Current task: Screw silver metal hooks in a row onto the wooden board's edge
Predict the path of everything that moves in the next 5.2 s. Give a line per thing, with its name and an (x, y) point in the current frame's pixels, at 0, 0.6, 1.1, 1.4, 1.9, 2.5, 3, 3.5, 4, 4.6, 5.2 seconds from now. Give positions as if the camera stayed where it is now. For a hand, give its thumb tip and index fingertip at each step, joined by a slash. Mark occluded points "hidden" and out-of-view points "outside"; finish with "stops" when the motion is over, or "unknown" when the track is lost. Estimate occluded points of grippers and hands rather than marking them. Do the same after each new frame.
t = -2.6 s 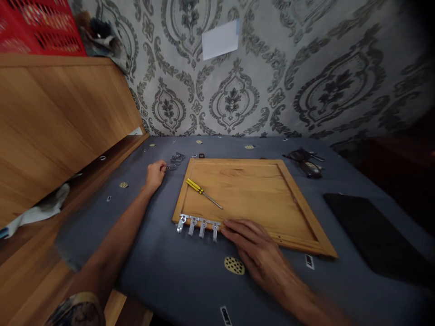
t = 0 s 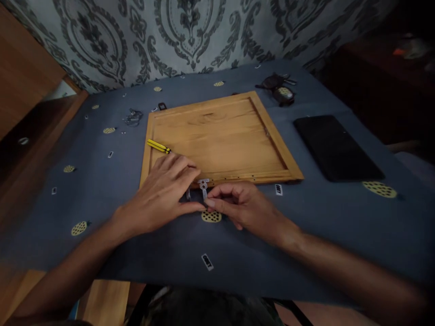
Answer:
right hand: (199, 203)/(205, 208) (196, 204)/(203, 207) (222, 187)/(208, 187) (220, 194)/(204, 184) (222, 191)/(204, 185) (225, 192)/(205, 185) (224, 190)/(205, 186) (221, 193)/(204, 188) (221, 194)/(204, 188) (223, 194)/(209, 186) (226, 196)/(206, 187)

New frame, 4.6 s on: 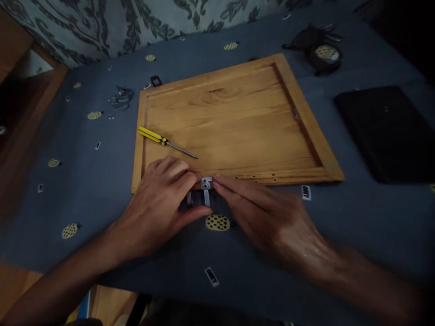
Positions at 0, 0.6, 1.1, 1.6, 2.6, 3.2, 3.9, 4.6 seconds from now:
left hand: (214, 206)/(201, 186) (213, 205)/(202, 183) (212, 203)/(202, 183) (213, 205)/(203, 185) (175, 166)/(183, 157) (207, 206)/(199, 179) (208, 206)/(198, 188) (207, 203)/(197, 189)
right hand: (233, 200)/(214, 188) (237, 203)/(211, 189) (236, 204)/(209, 190) (237, 206)/(209, 190) (239, 202)/(207, 194) stops

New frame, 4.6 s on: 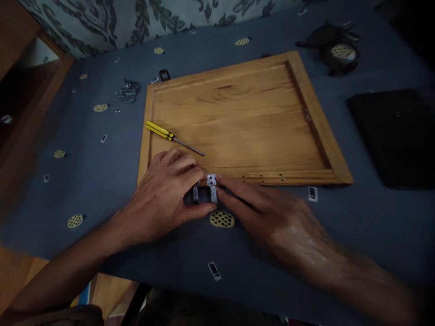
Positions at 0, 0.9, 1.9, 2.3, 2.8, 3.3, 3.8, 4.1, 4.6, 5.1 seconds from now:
left hand: (213, 200)/(204, 186) (218, 204)/(207, 183) (220, 203)/(207, 184) (218, 203)/(208, 184) (218, 203)/(207, 185) (171, 151)/(180, 142) (218, 208)/(206, 177) (216, 206)/(204, 183) stops
right hand: (244, 199)/(213, 189) (243, 199)/(212, 189) (243, 200)/(215, 192) (242, 201)/(214, 199) (246, 201)/(213, 193) (255, 200)/(213, 194) (254, 200)/(214, 194) (252, 201)/(213, 193) (245, 202)/(213, 193) (245, 200)/(212, 193)

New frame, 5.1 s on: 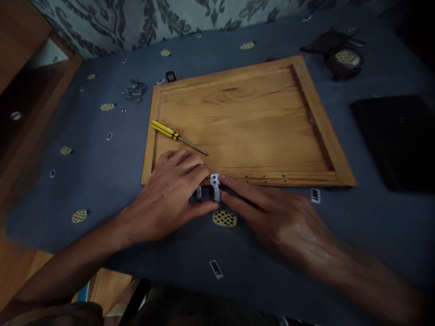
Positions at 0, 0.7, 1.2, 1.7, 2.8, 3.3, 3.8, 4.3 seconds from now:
left hand: (218, 202)/(209, 184) (219, 202)/(210, 184) (221, 203)/(210, 185) (219, 203)/(209, 184) (190, 157)/(201, 157) (160, 128)/(168, 128) (117, 108)/(110, 102) unknown
right hand: (248, 199)/(215, 192) (250, 200)/(215, 193) (246, 199)/(216, 193) (250, 199)/(216, 192) (253, 198)/(218, 194) (253, 198)/(217, 194) (256, 199)/(213, 193) (258, 201)/(215, 194)

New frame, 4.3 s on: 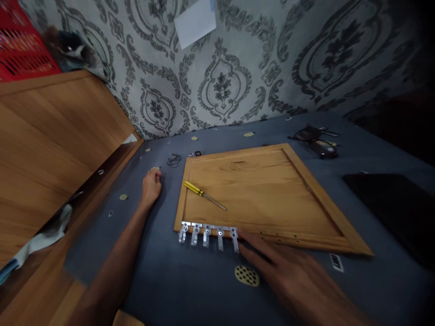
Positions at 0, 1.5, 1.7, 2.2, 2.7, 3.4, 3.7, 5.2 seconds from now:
small silver screw: hidden (184, 184) (219, 207) (235, 229) (234, 230) (234, 232) stops
right hand: (277, 262)/(235, 249) (261, 259)/(235, 250) (262, 259)/(236, 251) (263, 258)/(237, 248) (259, 258)/(237, 248) (261, 258)/(237, 248) (263, 259)/(236, 248) (264, 261)/(236, 251)

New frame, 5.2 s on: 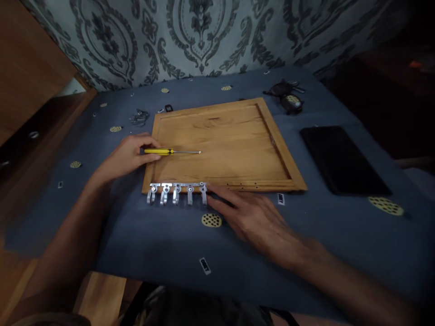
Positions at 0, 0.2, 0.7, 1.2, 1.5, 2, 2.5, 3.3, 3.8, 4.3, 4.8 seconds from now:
yellow-handled screwdriver: (170, 152) (165, 147) (166, 153) (176, 160) (178, 161) (181, 163) (193, 160) (194, 157) (200, 160) (197, 157) (192, 153)
left hand: (162, 155)/(161, 150) (162, 145)/(158, 140) (167, 145)/(169, 138) (179, 157)/(180, 150) (182, 156)/(182, 153) (192, 166)/(185, 154) (200, 165)/(206, 125) (201, 162)/(219, 123) (208, 173)/(225, 129) (202, 166)/(217, 124) (208, 169)/(210, 119)

